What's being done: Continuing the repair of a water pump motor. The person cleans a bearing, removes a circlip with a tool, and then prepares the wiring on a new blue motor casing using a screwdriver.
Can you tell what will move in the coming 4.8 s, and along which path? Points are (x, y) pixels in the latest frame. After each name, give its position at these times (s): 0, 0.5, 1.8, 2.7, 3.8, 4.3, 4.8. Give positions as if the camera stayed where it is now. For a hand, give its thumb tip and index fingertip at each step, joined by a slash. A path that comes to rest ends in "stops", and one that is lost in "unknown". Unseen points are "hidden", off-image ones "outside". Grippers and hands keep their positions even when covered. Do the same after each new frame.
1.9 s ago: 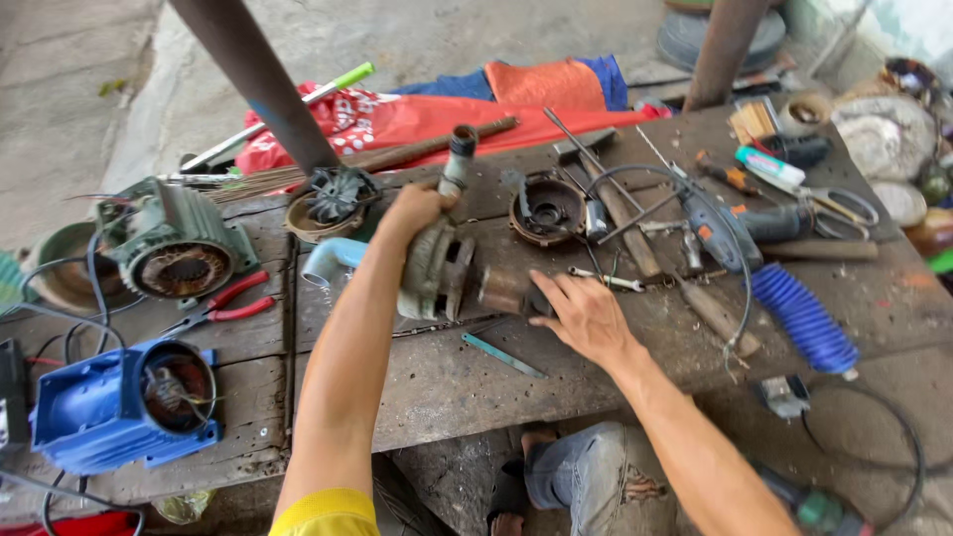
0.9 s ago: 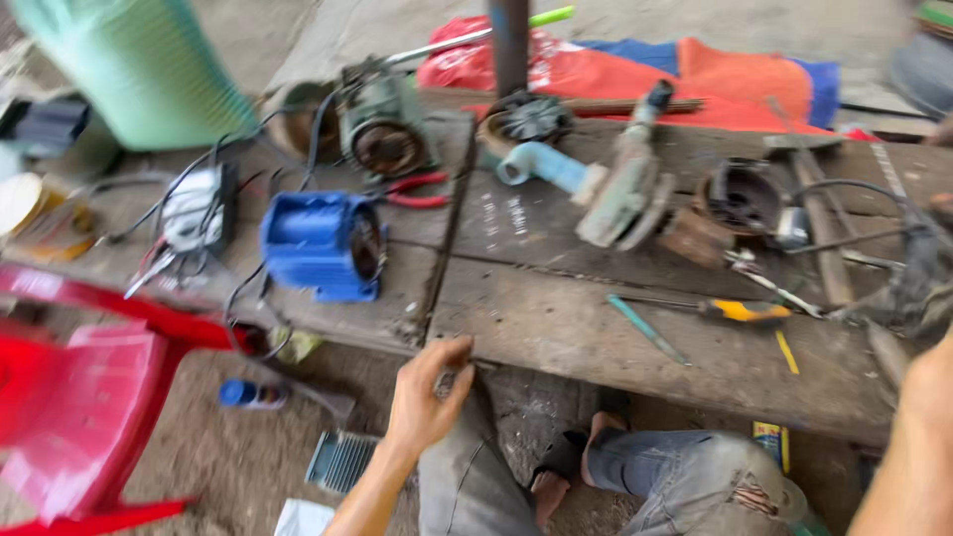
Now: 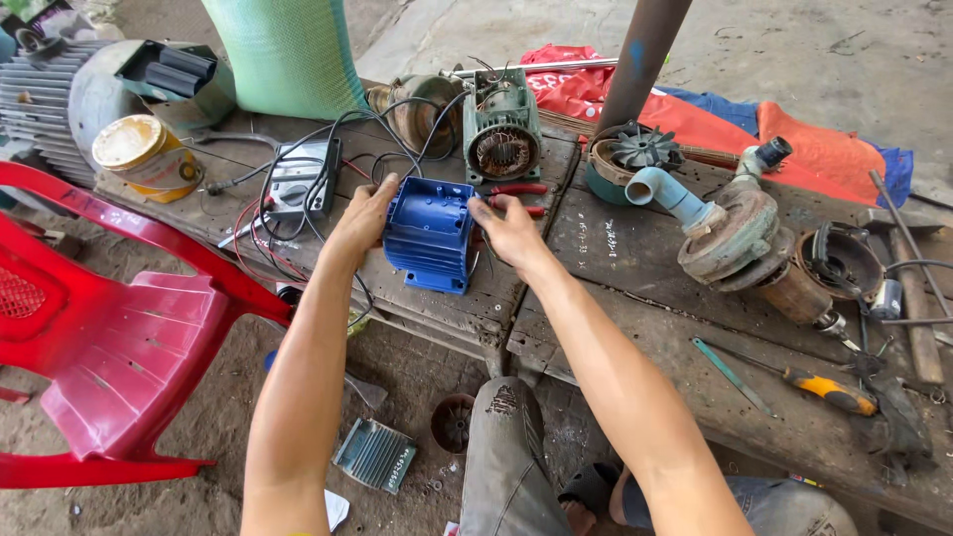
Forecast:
blue motor casing: (430, 231) (431, 239) (657, 331) stops
dirty dark rag: (898, 421) (898, 421) (898, 421) (890, 403) (929, 411) (941, 378) (941, 378)
black carrying handle with metal brackets: (823, 249) (823, 249) (823, 249) (823, 249) (823, 249) (823, 249) outside
left hand: (399, 176)/(376, 189) (405, 177)/(386, 187) (584, 330)/(576, 308) (892, 384)/(847, 352) outside/(912, 403) (537, 499)/(527, 447) unknown
right hand: (472, 204)/(499, 198) (460, 211)/(490, 203) (881, 459)/(928, 442) (835, 431)/(872, 403) (916, 406)/(926, 399) (842, 287)/(837, 278) (949, 287)/(949, 290)

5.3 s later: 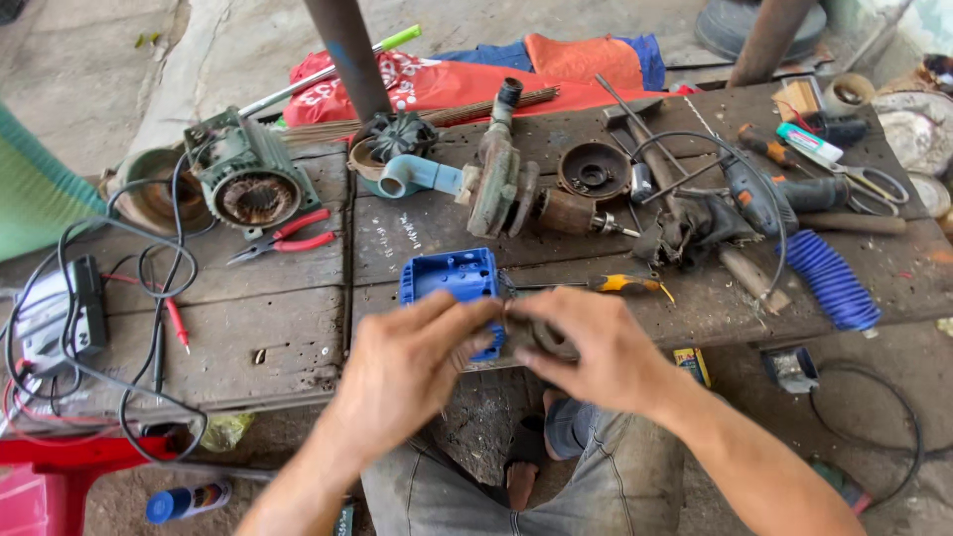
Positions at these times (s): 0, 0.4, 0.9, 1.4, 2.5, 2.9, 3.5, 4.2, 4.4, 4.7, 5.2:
black carrying handle with metal brackets: (539, 335) (670, 240) (630, 246) stops
left hand: (493, 333)/(502, 298) (523, 272)/(550, 265) (496, 253)/(520, 244) (489, 269)/(511, 251) (466, 279)/(469, 273) (469, 282)/(469, 278) (470, 284)/(468, 285) (433, 260)/(427, 265) (424, 258)/(419, 263) (423, 252)/(417, 256) (429, 248)/(434, 248)
right hand: (520, 351)/(516, 305) (667, 246)/(680, 237) (505, 293)/(510, 282) (518, 289)/(508, 278) (513, 283)/(512, 281) (505, 286)/(508, 289) (492, 286)/(493, 283) (494, 279)/(490, 277) (499, 287)/(494, 283) (498, 304)/(495, 289) (525, 295)/(509, 286)

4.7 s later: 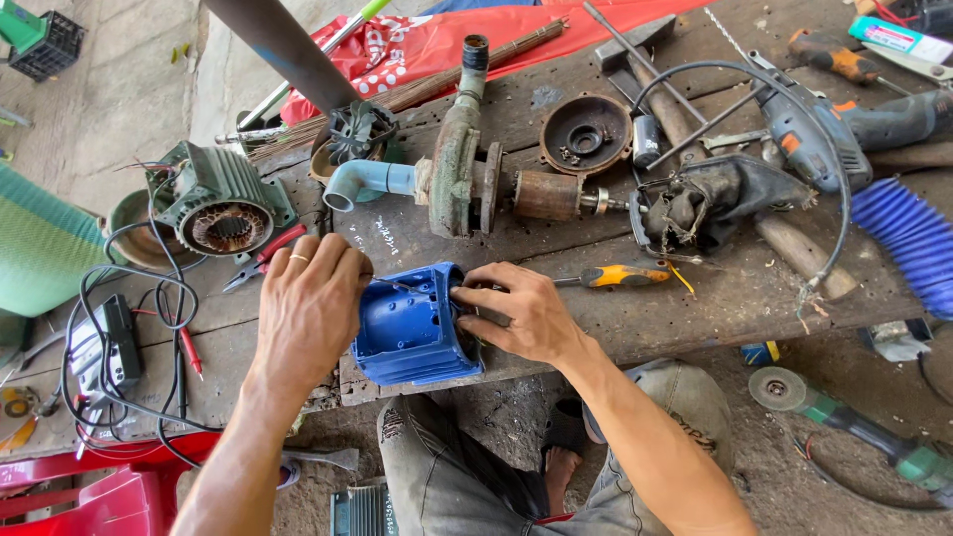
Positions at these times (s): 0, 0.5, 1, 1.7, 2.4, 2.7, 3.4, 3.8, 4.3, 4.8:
left hand: (364, 274)/(359, 279) (369, 268)/(375, 268) (383, 282)/(394, 253) (441, 313)/(443, 312) (470, 321)/(468, 331) (479, 343)/(476, 339) (416, 292)/(407, 296) (422, 317)/(421, 311) (435, 320)/(430, 317) (373, 312)/(360, 314)
right hand: (462, 318)/(459, 300) (491, 307)/(470, 298) (478, 314)/(465, 304) (473, 311)/(465, 316) (473, 288)/(472, 292) (473, 287)/(472, 280) (465, 300)/(466, 294) (485, 296)/(482, 295) (457, 304)/(461, 303) (465, 310)/(460, 298)

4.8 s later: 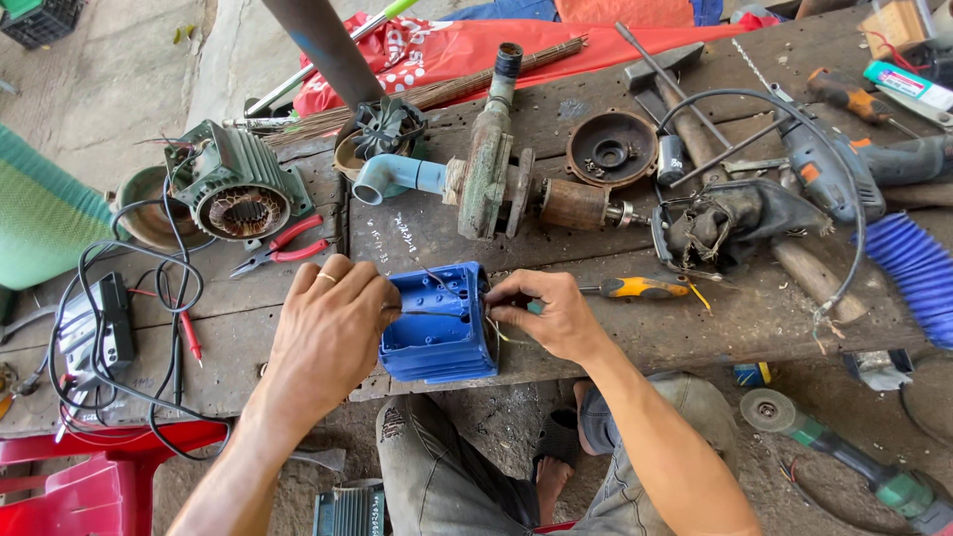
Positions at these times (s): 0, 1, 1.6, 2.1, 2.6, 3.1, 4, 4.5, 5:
left hand: (401, 308)/(387, 309) (423, 301)/(430, 298) (442, 295)/(443, 309) (447, 306)/(451, 319) (452, 308)/(450, 312) (462, 313)/(456, 313) (501, 298)/(479, 305) (424, 312)/(414, 309) (452, 288)/(442, 294)
right hand: (489, 312)/(486, 300) (505, 308)/(504, 286) (497, 312)/(499, 310) (495, 321)/(492, 319) (516, 304)/(519, 309) (512, 304)/(507, 317) (508, 303)/(505, 304) (514, 304)/(512, 300) (501, 316)/(500, 313)

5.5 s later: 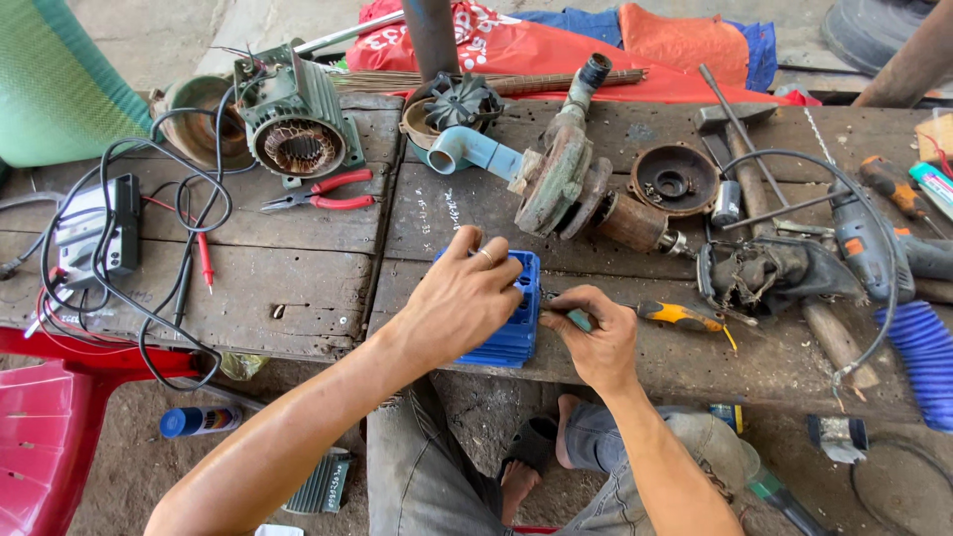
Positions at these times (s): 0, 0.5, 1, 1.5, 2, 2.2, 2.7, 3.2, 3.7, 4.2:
left hand: (516, 292)/(499, 302) (501, 285)/(485, 298) (483, 297)/(468, 302) (485, 267)/(484, 267) (468, 263)/(469, 262) (476, 284)/(494, 233) (515, 297)/(501, 302) (465, 298)/(494, 279) (421, 466)/(548, 481) (443, 467)/(555, 494)
right hand: (542, 313)/(553, 305) (543, 303)/(541, 301) (534, 297)/(535, 300) (528, 290)/(529, 300) (541, 310)/(538, 286) (534, 307)/(537, 289) (545, 300)/(544, 281) (611, 272)/(578, 244) (536, 490)/(535, 447) (541, 488)/(546, 476)

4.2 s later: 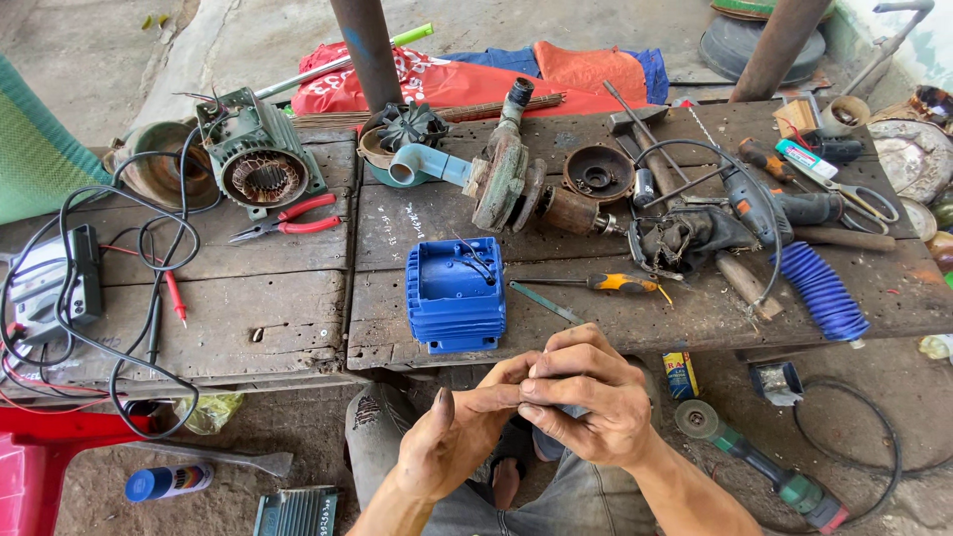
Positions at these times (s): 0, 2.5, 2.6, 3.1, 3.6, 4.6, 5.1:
black carrying handle with metal brackets: (636, 244) (654, 221) (652, 205) (551, 284) (515, 341) (480, 272) (473, 265)
left hand: (444, 393)/(538, 399) (444, 430)/(439, 399) (474, 412)/(467, 375) (504, 267)/(542, 260) (444, 280)/(490, 316) (448, 252)/(474, 250) (421, 247)/(446, 255)
right hand: (526, 404)/(529, 392) (671, 215)/(664, 198) (674, 205)/(673, 186) (551, 272)/(543, 283) (493, 342)/(479, 337) (506, 259)/(488, 260) (505, 293)/(494, 289)

